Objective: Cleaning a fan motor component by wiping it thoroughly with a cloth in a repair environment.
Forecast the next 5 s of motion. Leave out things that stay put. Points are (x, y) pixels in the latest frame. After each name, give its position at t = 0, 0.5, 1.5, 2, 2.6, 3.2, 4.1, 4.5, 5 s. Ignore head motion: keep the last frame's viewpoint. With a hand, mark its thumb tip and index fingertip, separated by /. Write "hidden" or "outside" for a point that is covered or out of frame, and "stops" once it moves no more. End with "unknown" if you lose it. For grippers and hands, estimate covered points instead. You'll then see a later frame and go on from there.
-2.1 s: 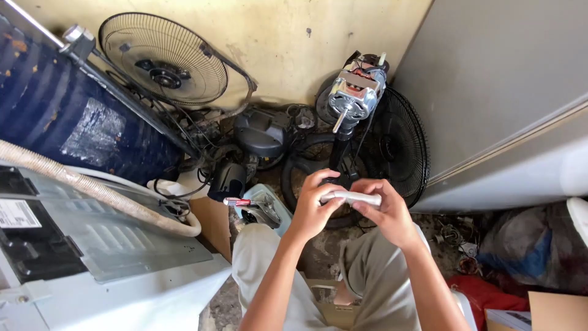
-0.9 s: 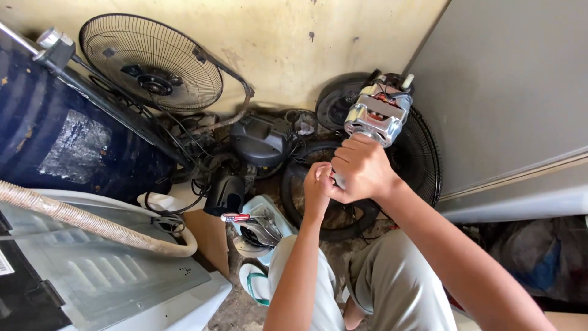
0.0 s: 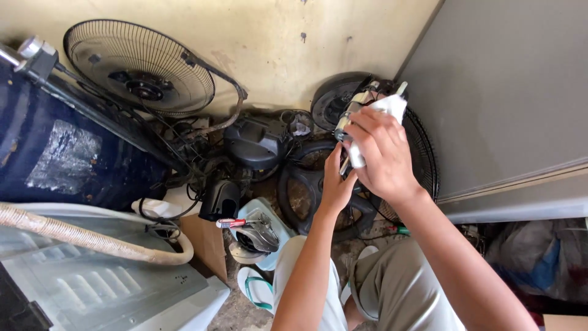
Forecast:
white cloth: (384, 112) (379, 141) (377, 132) (376, 127) (363, 157) (366, 147) (363, 125) (332, 113) (367, 141)
left hand: (361, 167)/(340, 143) (359, 162)/(341, 138) (361, 150)/(347, 129) (366, 144)/(337, 120) (353, 147)/(331, 124) (350, 149)/(343, 132) (350, 157)/(344, 138) stops
right hand: (343, 143)/(344, 124) (371, 157)/(384, 142) (382, 139)/(384, 130) (378, 138)/(380, 127) (361, 146)/(360, 142) (363, 147)/(356, 148) (381, 123)/(357, 110) (350, 100)/(351, 96) (369, 146)/(361, 143)

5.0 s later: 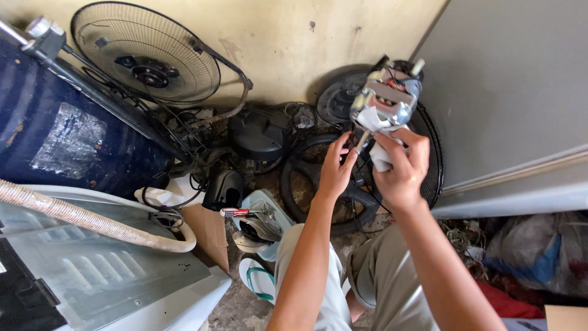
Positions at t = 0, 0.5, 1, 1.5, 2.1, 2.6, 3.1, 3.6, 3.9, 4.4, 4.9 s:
white cloth: (379, 135) (356, 143) (368, 152) (413, 142) (404, 123) (401, 101) (419, 103) (433, 115) (411, 96) (397, 88) (374, 82)
fan motor on black stand: (388, 97) (384, 98) (385, 98) (383, 98) (380, 97) (378, 99) (379, 100) (381, 100) (374, 98) (379, 100) (381, 104)
left hand: (357, 150)/(349, 133) (350, 157)/(346, 133) (355, 154)/(349, 135) (356, 151)/(348, 137) (356, 151)/(346, 137) (371, 155)/(351, 129) stops
right hand: (380, 141)/(373, 137) (368, 131)/(363, 126) (377, 141)/(370, 132) (425, 145)/(422, 128) (402, 133)/(399, 117) (408, 117)/(410, 86) (418, 107)/(417, 92) (449, 124)/(442, 97) (413, 113)/(410, 91) (430, 108)/(402, 74) (391, 91)/(369, 76)

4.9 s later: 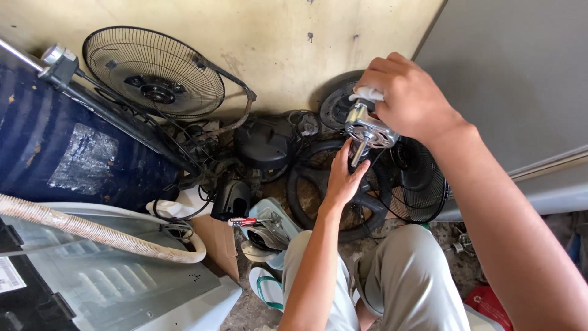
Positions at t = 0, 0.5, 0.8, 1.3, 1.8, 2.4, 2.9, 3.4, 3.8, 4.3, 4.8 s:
white cloth: (367, 95) (373, 101) (364, 106) (392, 157) (367, 159) (360, 172) (347, 170) (351, 164) (352, 172) (358, 161) (357, 165)
left hand: (368, 163)/(353, 140) (366, 158)/(359, 140) (366, 152)/(358, 138) (366, 149)/(357, 138) (357, 148)/(353, 136) (349, 154)/(357, 156) (340, 155)/(344, 150) (310, 148)/(319, 150) (318, 150)/(327, 147) (354, 134)/(328, 121) (350, 136)/(326, 123)
right hand: (384, 103)/(362, 89) (380, 102)/(366, 100) (355, 134)/(347, 120) (399, 158)/(399, 138) (365, 161)/(357, 149) (369, 177)/(367, 154) (343, 172)/(358, 155) (370, 163)/(381, 147) (369, 170)/(377, 175) (363, 160)/(371, 157) (368, 149)/(371, 156)

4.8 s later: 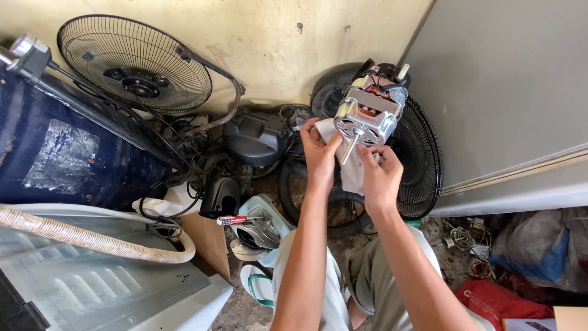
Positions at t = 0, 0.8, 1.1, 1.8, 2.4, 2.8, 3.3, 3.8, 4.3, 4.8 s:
white cloth: (350, 164) (347, 164) (355, 165) (347, 159) (347, 166) (348, 172) (340, 164) (361, 172) (362, 170) (347, 159)
left hand: (343, 134)/(318, 120) (335, 126)/(327, 108) (344, 127)/(339, 109) (338, 127)/(327, 111) (334, 138)/(329, 117) (352, 167)/(332, 115) (333, 149)/(334, 145) (337, 133)/(338, 131) (340, 112)/(345, 118) (321, 110)/(325, 118)
right hand: (361, 147)/(365, 155) (364, 145)/(354, 149) (376, 149)/(368, 159) (352, 165)/(352, 173) (359, 149)/(347, 150) (354, 157)/(358, 141) (355, 162)/(351, 166) (357, 142)/(355, 161) (374, 136)/(369, 152) (360, 135)/(358, 155)

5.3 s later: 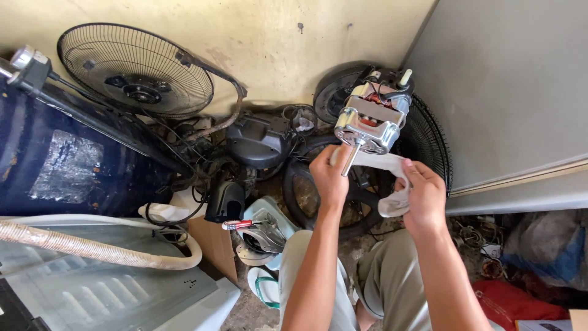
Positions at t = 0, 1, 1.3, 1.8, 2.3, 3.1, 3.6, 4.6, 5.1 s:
white cloth: (386, 168) (379, 156) (376, 160) (413, 135) (406, 136) (376, 181) (379, 144) (421, 123) (381, 155)
fan motor on black stand: (374, 113) (371, 116) (372, 117) (371, 117) (373, 109) (340, 61) (367, 71) (363, 152) (324, 226)
left hand: (350, 142)/(351, 151) (352, 155)/(347, 139) (354, 158)/(345, 138) (373, 173)/(340, 130) (393, 136)/(361, 96) (359, 86)/(324, 42) (385, 92)/(354, 50) (381, 181)/(350, 144) (340, 267)/(310, 228)
right hand: (411, 159)/(398, 167) (357, 177)/(356, 176) (369, 168)/(363, 162) (410, 148)/(398, 130) (420, 135)/(414, 122) (401, 149)/(384, 169) (410, 98)/(386, 129) (435, 136)/(443, 95) (401, 148)/(387, 124)

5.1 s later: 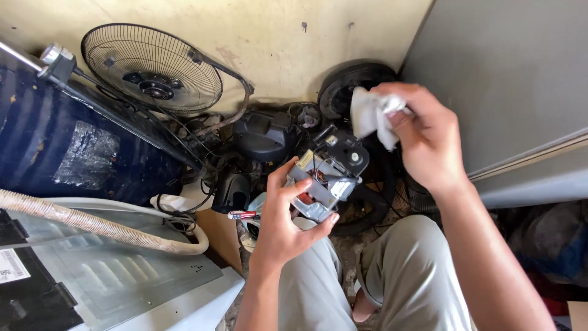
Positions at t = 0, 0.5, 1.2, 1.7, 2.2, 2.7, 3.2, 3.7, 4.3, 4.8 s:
white cloth: (375, 115) (360, 189) (318, 217) (295, 198) (301, 195) (314, 208) (318, 241) (303, 234) (297, 232) (304, 257)
fan motor on black stand: (324, 180) (301, 202) (301, 237) (286, 228) (299, 225) (301, 236) (297, 244) (290, 237) (296, 257) (302, 275)
left hand: (338, 218)/(312, 182) (312, 240)/(285, 205) (314, 274)/(291, 242) (283, 283)/(272, 237) (284, 206)/(273, 200) (291, 228)/(283, 218) (285, 234)/(279, 224) (278, 225)/(274, 216) (277, 237)/(279, 232) (279, 258)/(288, 249)
right hand: (393, 109)/(380, 86) (369, 205)/(361, 180) (360, 225)/(338, 235) (340, 204)/(300, 209) (326, 202)/(296, 201) (327, 216)/(300, 209) (344, 275)/(316, 249) (329, 249)/(300, 238) (331, 232)/(301, 242) (326, 249)/(306, 269)

